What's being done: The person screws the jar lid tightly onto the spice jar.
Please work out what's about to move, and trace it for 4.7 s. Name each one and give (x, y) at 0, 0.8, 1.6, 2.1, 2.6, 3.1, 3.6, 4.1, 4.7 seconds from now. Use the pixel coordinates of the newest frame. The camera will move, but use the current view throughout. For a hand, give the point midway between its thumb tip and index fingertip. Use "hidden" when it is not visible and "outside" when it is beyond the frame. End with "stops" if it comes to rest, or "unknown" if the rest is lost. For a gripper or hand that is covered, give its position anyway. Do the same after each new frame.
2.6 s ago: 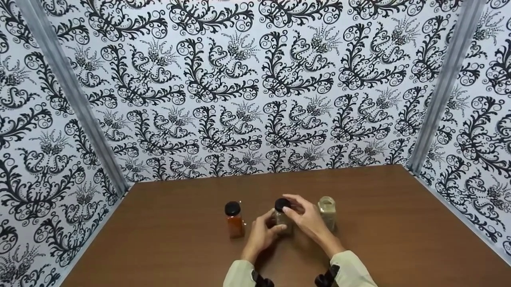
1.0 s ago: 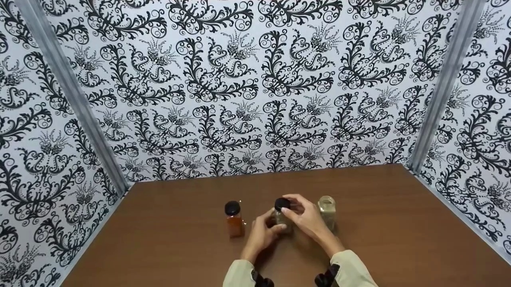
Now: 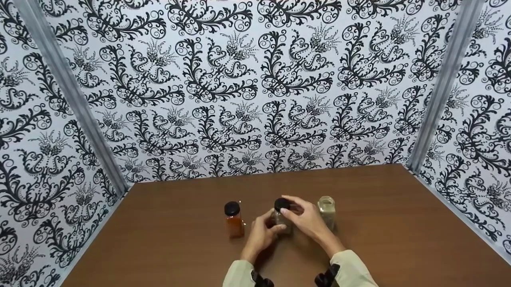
left hand: (282, 219) (284, 218) (284, 218) (286, 220) (285, 218) (283, 215) (276, 217) (277, 228) (295, 233)
right hand: (283, 206) (282, 206) (281, 206) (281, 207) (281, 206) (284, 201) (293, 197) (302, 211) (319, 230)

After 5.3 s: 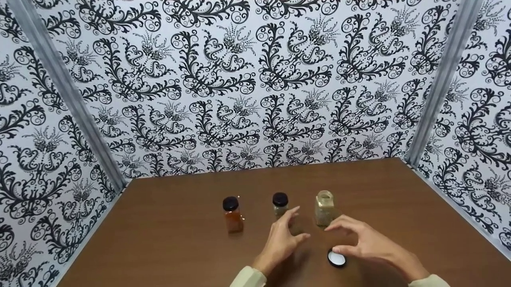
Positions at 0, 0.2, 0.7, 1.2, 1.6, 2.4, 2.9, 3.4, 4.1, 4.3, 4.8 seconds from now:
black jar lid: (337, 257) (337, 257) (337, 257) (337, 257) (336, 258) (331, 253) (323, 234) (326, 209) (322, 191) stops
left hand: (307, 224) (311, 223) (317, 213) (319, 209) (325, 207) (325, 206) (325, 208) stops
right hand: (331, 242) (331, 246) (335, 256) (330, 260) (331, 266) (325, 260) (318, 235) (324, 210) (324, 193) stops

